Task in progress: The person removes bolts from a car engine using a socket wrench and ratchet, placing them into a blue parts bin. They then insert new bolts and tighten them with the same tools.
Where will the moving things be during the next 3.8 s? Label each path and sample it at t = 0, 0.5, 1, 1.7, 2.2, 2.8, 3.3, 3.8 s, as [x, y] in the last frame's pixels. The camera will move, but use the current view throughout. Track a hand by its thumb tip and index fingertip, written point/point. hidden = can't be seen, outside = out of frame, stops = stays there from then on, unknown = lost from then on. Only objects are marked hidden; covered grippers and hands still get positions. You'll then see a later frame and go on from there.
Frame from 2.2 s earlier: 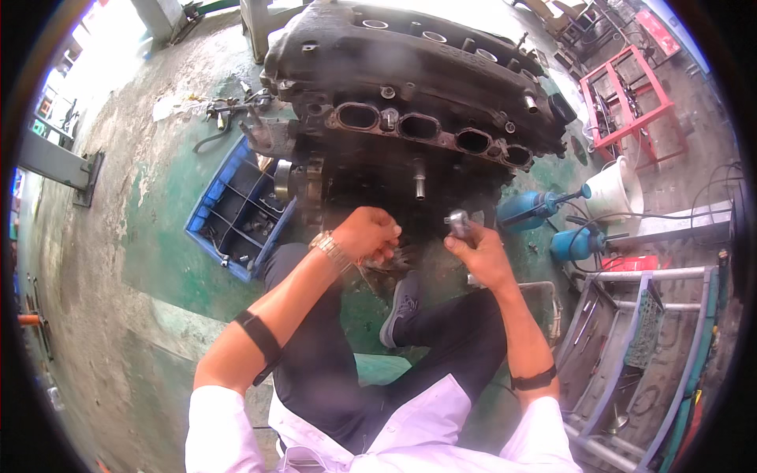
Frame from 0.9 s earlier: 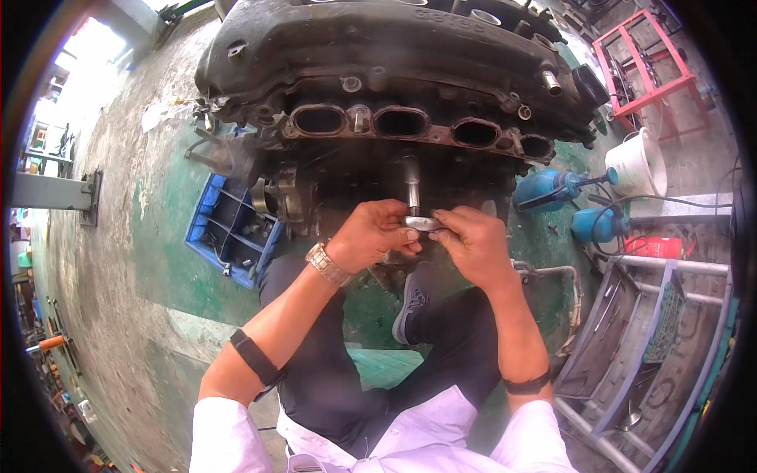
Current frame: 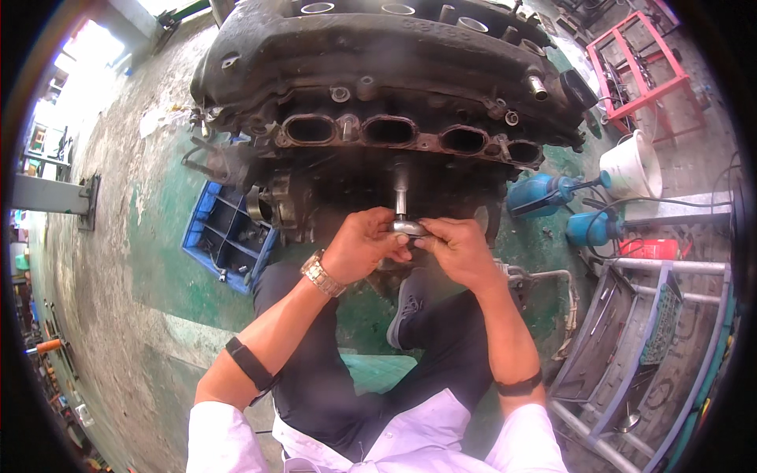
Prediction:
chrome ratchet wrench: [418, 231] [416, 229] [414, 229] [410, 227] [428, 235] [439, 221] [448, 215] [448, 214]
left hand: [406, 239]/[407, 231] [404, 238]/[404, 227] [402, 234]/[402, 222] [402, 234]/[402, 225] [407, 198]/[403, 213] [405, 191]/[403, 211] [414, 188]/[412, 197] [419, 157]/[408, 187]
right hand: [420, 242]/[423, 232] [420, 236]/[422, 217] [411, 240]/[409, 225] [407, 238]/[410, 226] [420, 246]/[435, 238] [430, 233]/[446, 231] [438, 226]/[455, 227] [440, 225]/[454, 225]

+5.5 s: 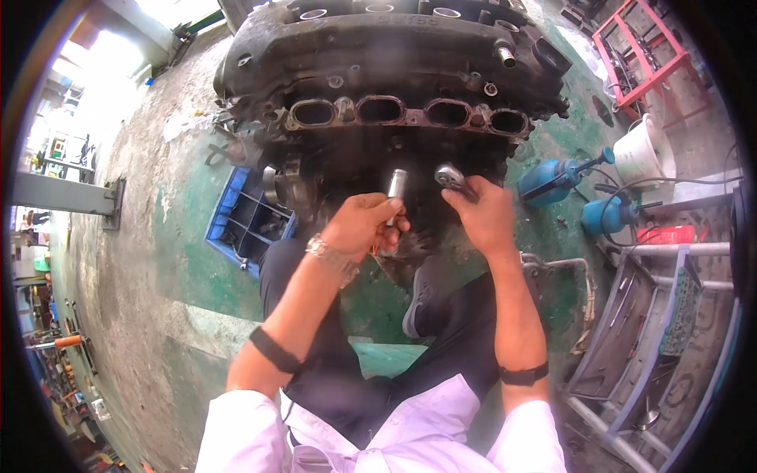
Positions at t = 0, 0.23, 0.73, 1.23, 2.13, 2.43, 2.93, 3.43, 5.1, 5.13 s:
chrome ratchet wrench: [457, 182] [452, 183] [413, 205] [394, 210] [364, 241] [361, 242] [379, 218] [381, 214] [367, 243] [368, 242]
chrome socket with extension: [396, 189] [362, 210] [339, 230] [331, 229] [322, 194] [332, 196] [327, 206] [358, 218] [333, 201] [333, 201]
left hand: [401, 197]/[402, 213] [354, 229]/[356, 226] [334, 250]/[343, 227] [329, 244]/[339, 225] [333, 200]/[338, 211] [340, 206]/[346, 202] [346, 220]/[344, 208] [363, 233]/[364, 216] [339, 196]/[337, 205] [340, 195]/[338, 204]
right hand: [448, 192]/[460, 192] [445, 194]/[458, 193] [411, 212]/[423, 200] [394, 215]/[402, 205] [373, 247]/[373, 231] [361, 250]/[370, 237] [379, 233]/[381, 225] [389, 210]/[396, 235] [364, 257]/[378, 237] [364, 257]/[379, 237]

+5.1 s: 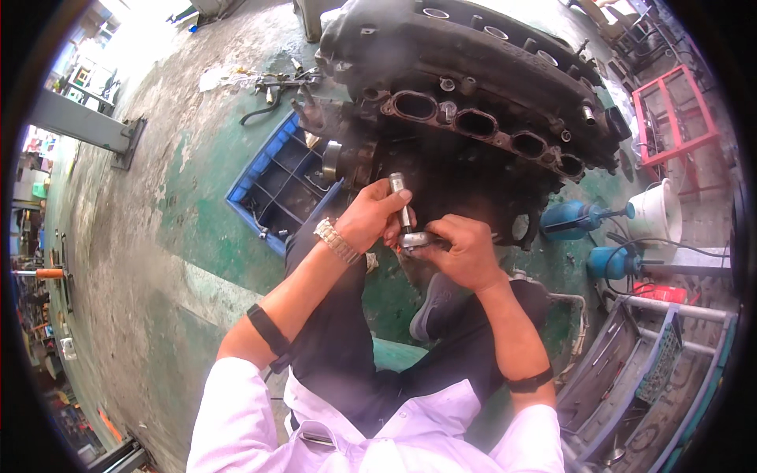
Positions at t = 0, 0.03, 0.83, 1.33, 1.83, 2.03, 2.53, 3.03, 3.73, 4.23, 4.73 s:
chrome ratchet wrench: [423, 240] [424, 240] [429, 227] [440, 219] [441, 219] [440, 220] [439, 218] [437, 220] [437, 222] [436, 227] [450, 225]
chrome socket with extension: [399, 193] [399, 192] [408, 96] [425, 83] [416, 76] [416, 78] [415, 78] [420, 81] [307, 164] [297, 183] [282, 182]
left hand: [406, 189]/[400, 197] [408, 189]/[401, 197] [411, 107]/[406, 103] [423, 88]/[415, 71] [428, 82]/[420, 73] [428, 85]/[408, 81] [424, 82]/[409, 80] [416, 90]/[424, 72] [282, 154]/[288, 172] [274, 172]/[281, 190] [259, 175]/[271, 189]
right hand: [418, 253]/[435, 237] [418, 253]/[436, 237] [425, 241]/[437, 223] [436, 234]/[448, 219] [436, 233]/[447, 225] [435, 232]/[447, 222] [434, 231]/[446, 221] [434, 232]/[444, 221] [434, 234]/[443, 221] [435, 237]/[444, 222] [447, 237]/[459, 221]

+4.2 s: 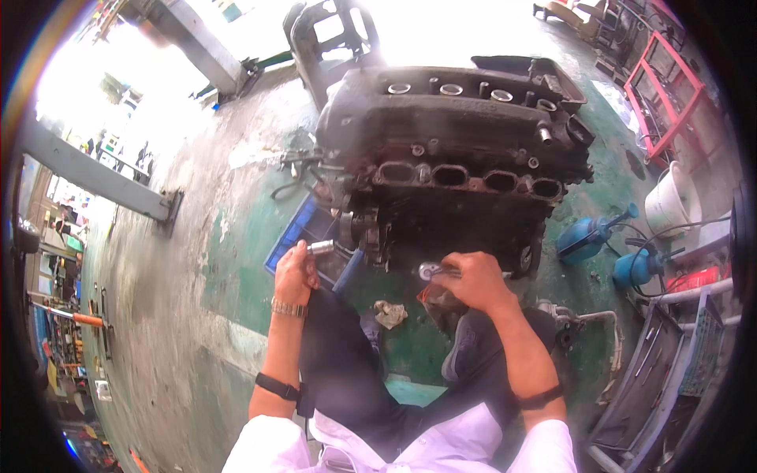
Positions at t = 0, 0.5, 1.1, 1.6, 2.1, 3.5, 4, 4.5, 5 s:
chrome ratchet wrench: [439, 271] [453, 267] [462, 269] [472, 267] [472, 267] [478, 270] [482, 273] [487, 275] [471, 276]
chrome socket with extension: [319, 247] [307, 247] [282, 269] [317, 302] [323, 310] [312, 303] [313, 295] [313, 287] [314, 277]
left hand: [300, 240]/[307, 254] [287, 243]/[299, 254] [270, 270]/[274, 276] [309, 305]/[310, 308] [313, 309]/[317, 316] [327, 309]/[329, 308] [324, 293]/[325, 291] [329, 301]/[328, 299] [317, 282]/[312, 275]
right hand: [438, 279]/[446, 266] [451, 278]/[461, 263] [458, 280]/[473, 275] [469, 278]/[478, 267] [470, 278]/[480, 267] [476, 280]/[483, 270] [481, 282]/[490, 274] [485, 284]/[493, 275] [471, 283]/[477, 274]

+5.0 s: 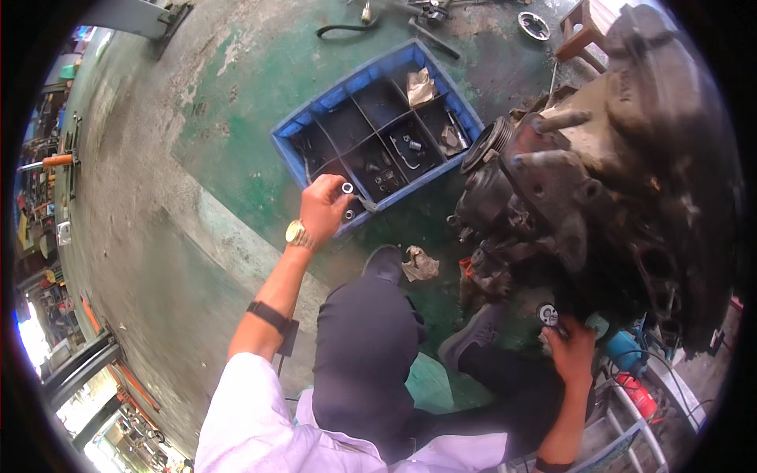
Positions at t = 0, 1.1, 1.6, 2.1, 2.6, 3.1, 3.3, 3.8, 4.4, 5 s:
chrome ratchet wrench: [551, 319] [552, 332] [547, 340] [539, 337] [555, 334] [542, 339] [544, 341] [541, 344] [537, 344] [534, 344]
chrome socket with extension: [347, 188] [509, 332] [525, 326] [530, 334] [525, 322] [523, 331] [525, 339] [526, 336] [521, 337] [512, 338]
left hand: [349, 196]/[345, 183] [503, 317]/[516, 317] [522, 317]/[533, 303] [532, 328]/[528, 325] [527, 323]/[527, 305] [520, 350]/[532, 324] [526, 354]/[535, 331] [521, 352]/[531, 332] stops
right hand: [548, 331]/[557, 321] [557, 348]/[531, 350] [540, 361]/[539, 347] [532, 355]/[539, 338] [547, 352]/[549, 335] [535, 359]/[534, 343] [537, 359]/[534, 345] [538, 362]/[537, 345] [536, 362]/[533, 349] [531, 364]/[526, 362]

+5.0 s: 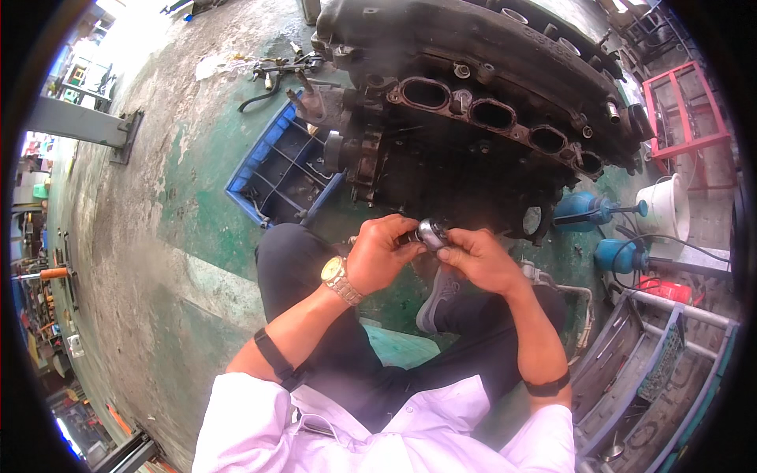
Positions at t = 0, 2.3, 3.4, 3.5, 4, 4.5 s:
chrome ratchet wrench: [434, 236] [486, 189] [470, 203] [473, 202] [477, 199] [483, 191]
chrome socket with extension: [409, 238] [482, 165] [468, 174] [471, 173] [472, 171] [476, 168]
left hand: [421, 245]/[420, 225] [486, 159]/[483, 167] [472, 178]/[470, 180] [475, 176]/[472, 181] [474, 172]/[474, 184] [479, 169]/[476, 179]
right hand: [441, 254]/[442, 258] [484, 199]/[486, 188] [472, 215]/[472, 197] [473, 214]/[474, 197] [481, 209]/[485, 196] [485, 200]/[492, 186]

